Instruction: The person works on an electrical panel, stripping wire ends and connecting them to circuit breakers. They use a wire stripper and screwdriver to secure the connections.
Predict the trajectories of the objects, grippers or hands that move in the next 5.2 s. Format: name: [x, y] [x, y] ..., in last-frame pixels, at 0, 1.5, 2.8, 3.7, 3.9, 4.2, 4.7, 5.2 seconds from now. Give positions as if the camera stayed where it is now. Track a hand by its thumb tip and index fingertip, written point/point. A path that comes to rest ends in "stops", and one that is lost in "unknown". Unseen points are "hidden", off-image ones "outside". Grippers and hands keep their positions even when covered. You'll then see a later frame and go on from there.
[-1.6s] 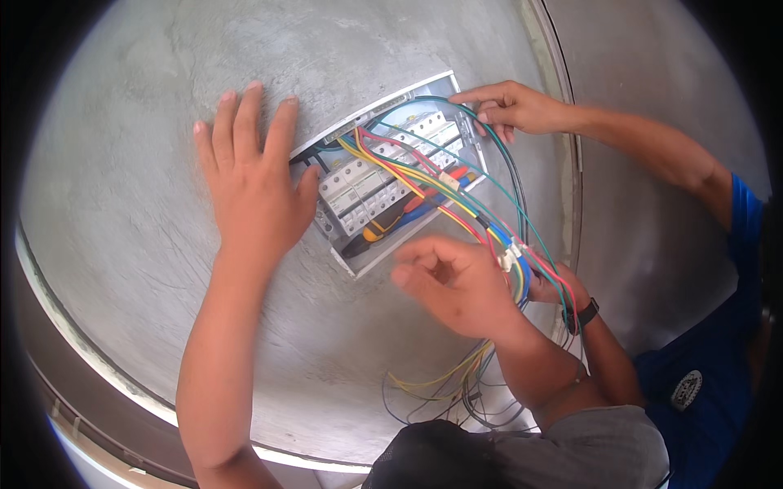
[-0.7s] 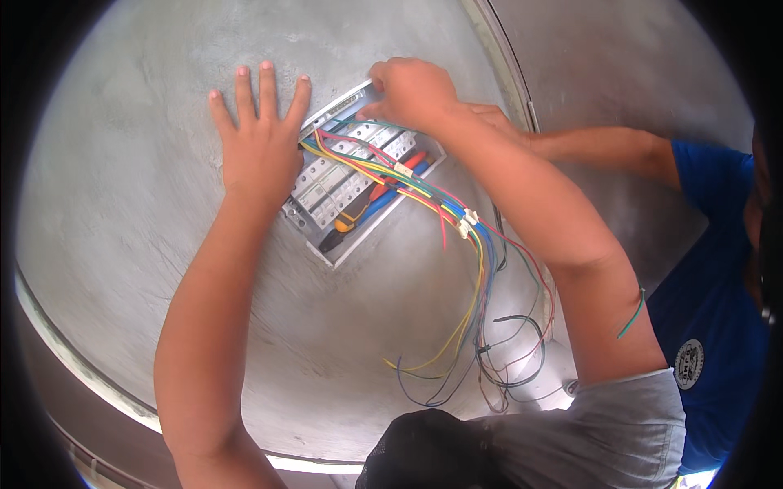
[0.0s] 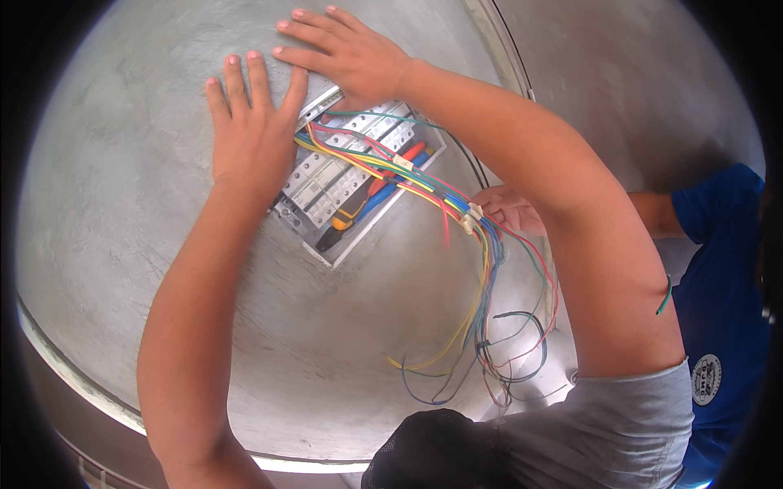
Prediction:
yellow and green wire bundle: [471, 221] [471, 221] [471, 221] [471, 221] [471, 221] [471, 221] [455, 259] [462, 274]
left hand: [272, 122]/[295, 67] [274, 124]/[291, 72] [279, 130]/[296, 68] [271, 116]/[296, 67] [265, 121]/[294, 67] [267, 131]/[291, 66] [301, 110]/[294, 65] [308, 99]/[297, 64]
right hand: [326, 104]/[278, 50] [323, 104]/[278, 69] [393, 197]/[398, 163] [504, 219]/[511, 199] [521, 219]/[520, 205] [474, 259]/[489, 234] [461, 273]/[474, 249] [486, 278]/[482, 265]

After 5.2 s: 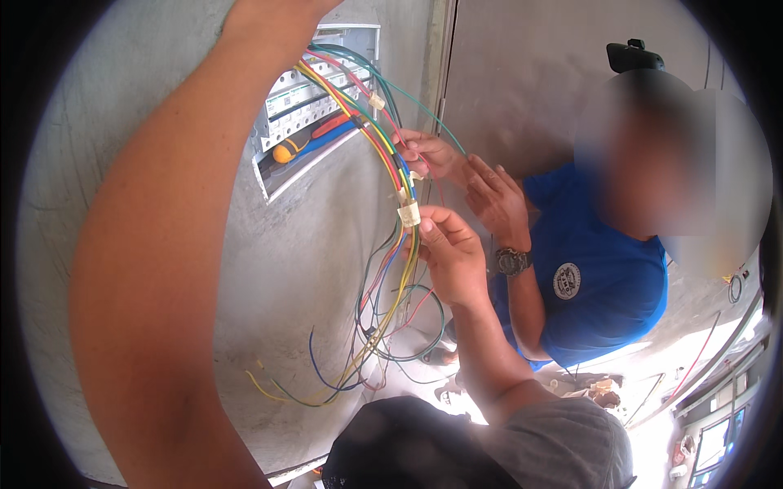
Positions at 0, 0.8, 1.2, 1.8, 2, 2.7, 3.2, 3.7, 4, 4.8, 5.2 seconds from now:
yellow and green wire bundle: [410, 215] [404, 202] [402, 207] [423, 188] [423, 188] [423, 188] [423, 188] [423, 188] [423, 188] [409, 204] [434, 188]
left hand: [306, 22]/outside [264, 24]/outside [264, 18]/outside [266, 20]/outside [265, 21]/outside stops
right hand: [423, 222]/[410, 215] [401, 219]/[401, 213] [393, 224]/[397, 210] [335, 262]/[339, 231] [341, 193]/[363, 151] [351, 119]/[362, 87] [330, 195]/[341, 156] [391, 227]/[412, 202] [391, 250]/[402, 221] [392, 226]/[403, 215] [433, 213]/[433, 215]

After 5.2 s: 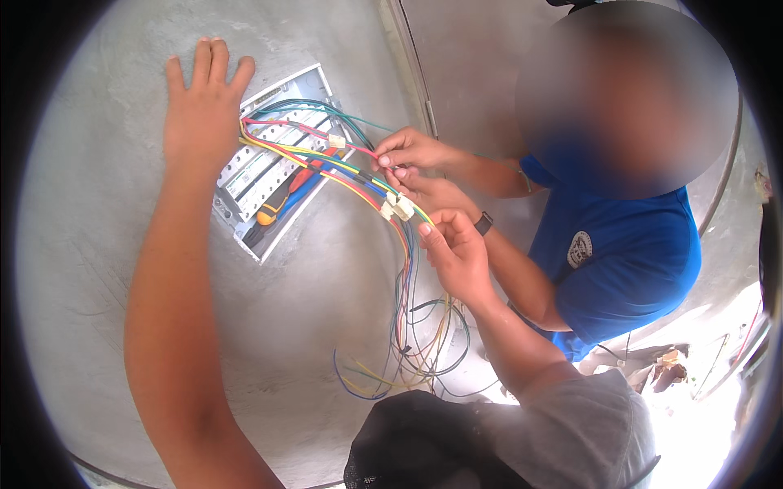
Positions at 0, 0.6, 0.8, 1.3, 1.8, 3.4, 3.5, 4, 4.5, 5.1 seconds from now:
red and yellow wire bundle: [385, 213] [385, 213] [385, 213] [385, 213] [385, 213] [303, 197] [297, 191] [346, 260] [344, 267] [349, 261]
yellow and green wire bundle: [405, 207] [404, 214] [401, 218] [414, 185] [378, 183] [409, 170] stops
masking tape label: [387, 211] [387, 211] [387, 211] [387, 211] hidden hidden hidden [352, 271] [354, 278] [377, 253]
right hand: [421, 228]/[425, 228] [419, 231]/[425, 233] [411, 231]/[419, 240] [423, 204]/[435, 205] [385, 240]/[384, 227] [363, 284]/[357, 301] [367, 275]/[356, 292] [351, 307]/[340, 288] [353, 311]/[356, 295] [370, 285]/[373, 259]

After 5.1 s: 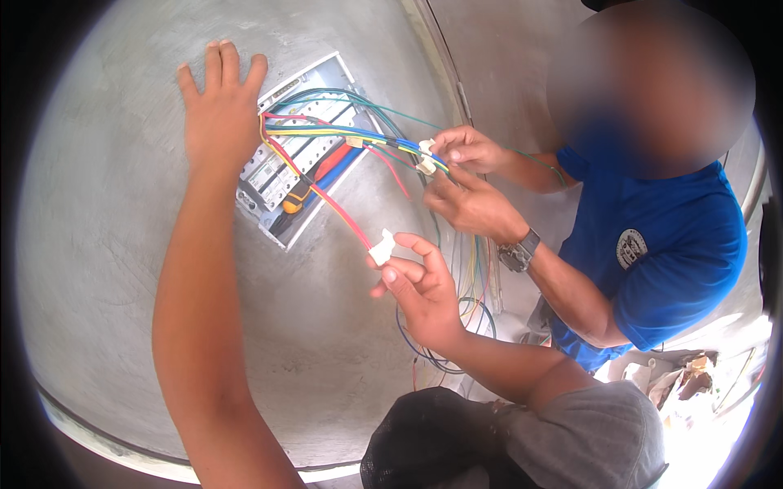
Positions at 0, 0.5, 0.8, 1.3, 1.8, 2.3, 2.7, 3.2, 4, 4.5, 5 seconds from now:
red and yellow wire bundle: [372, 248] [403, 212] [407, 210] [330, 267] [296, 281] [424, 169] [414, 191] [322, 269] [282, 293] [282, 293] [394, 241]
masking tape label: [382, 248] [414, 212] [418, 208] [340, 272] [304, 290] [435, 161] [432, 187] [328, 268] [283, 293] [283, 293] [400, 233]
left hand: [230, 110]/[253, 61] [231, 111]/[251, 62] [230, 111]/[252, 62] [240, 126]/[251, 62] [240, 132]/[251, 65] [236, 141]/[244, 70] [233, 135]/[250, 65] [245, 131]/[241, 93] [235, 142]/[234, 104] [269, 204]/[241, 173] [333, 213]/[354, 196]
right hand: [390, 273]/[396, 246] [400, 222]/[402, 235] [408, 216]/[413, 236] [351, 294]/[337, 283] [325, 318]/[306, 294] [436, 179]/[431, 193] [414, 194]/[406, 197] [255, 221]/[261, 196] [268, 137]/[285, 104] [271, 128]/[298, 111] [268, 130]/[298, 112]

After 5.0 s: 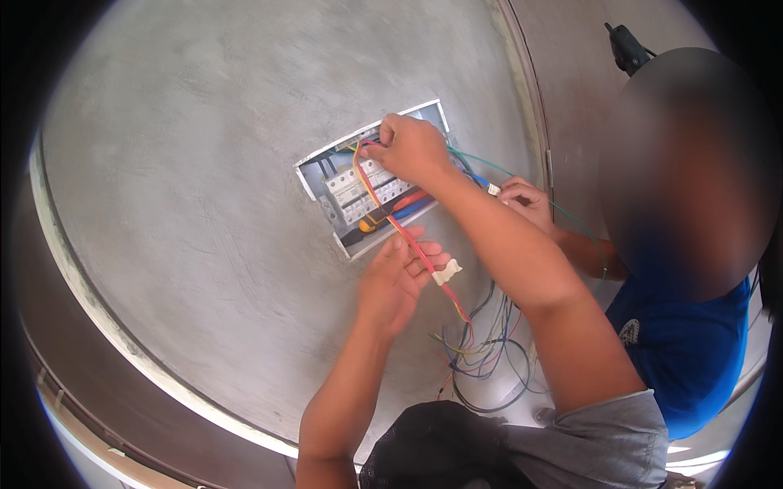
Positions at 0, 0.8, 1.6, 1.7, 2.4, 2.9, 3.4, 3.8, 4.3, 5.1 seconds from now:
red and yellow wire bundle: [439, 276] [399, 295] [337, 296] [324, 289] [351, 288] [372, 291] [389, 289] [352, 293] [340, 298] [358, 301]
masking tape label: [447, 271] [410, 293] [348, 297] [333, 289] [362, 290] [373, 296] [390, 296] [348, 301] [329, 301] [362, 306]
left hand: [398, 239]/[419, 230] [393, 308]/[411, 310] [320, 301]/[342, 311] [311, 299]/[333, 307] [344, 299]/[354, 301] [362, 308]/[367, 307] [375, 303]/[378, 304] [361, 301]/[350, 291] [318, 299]/[340, 302] [371, 318]/[368, 307]
right hand: [363, 154]/[391, 146] [399, 301]/[405, 296] [482, 362]/[485, 362] [493, 359]/[497, 362] [464, 346]/[469, 339] [370, 295]/[372, 294] [389, 295]/[391, 298] [360, 328]/[353, 306] [376, 302]/[372, 292] [367, 304]/[363, 298]

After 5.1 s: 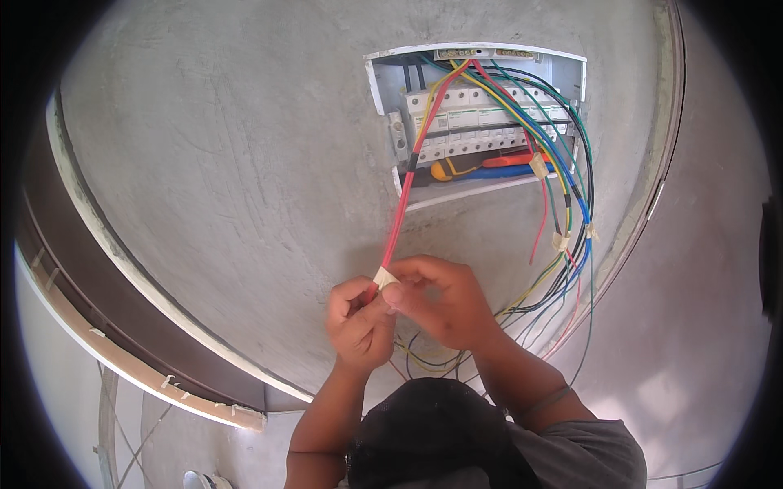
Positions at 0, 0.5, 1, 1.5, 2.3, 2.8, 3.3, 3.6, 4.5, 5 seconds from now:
red and yellow wire bundle: [383, 271] [368, 275] [357, 260] [375, 249] [384, 252] [404, 276] [404, 281] [428, 288] [393, 298] [361, 357]
masking tape label: [385, 280] [377, 284] [340, 271] [350, 278] hidden hidden [416, 283] [424, 299] [438, 198] hidden
left hand: [390, 303]/[391, 291] [379, 281]/[361, 274] [335, 265]/[354, 272] [377, 268]/[372, 266] [376, 275]/[368, 298] [386, 264]/[390, 301] [374, 281]/[393, 309] [414, 300]/[415, 301] [374, 384]/[381, 392] [367, 428]/[380, 439]
right hand: [388, 295]/[387, 278] [391, 296]/[383, 264] [382, 264]/[370, 243] [368, 258]/[364, 255] [378, 239]/[377, 255] [404, 261]/[389, 267] [422, 297]/[426, 293] [407, 331]/[413, 330] [447, 202]/[438, 189] [443, 407]/[438, 394]

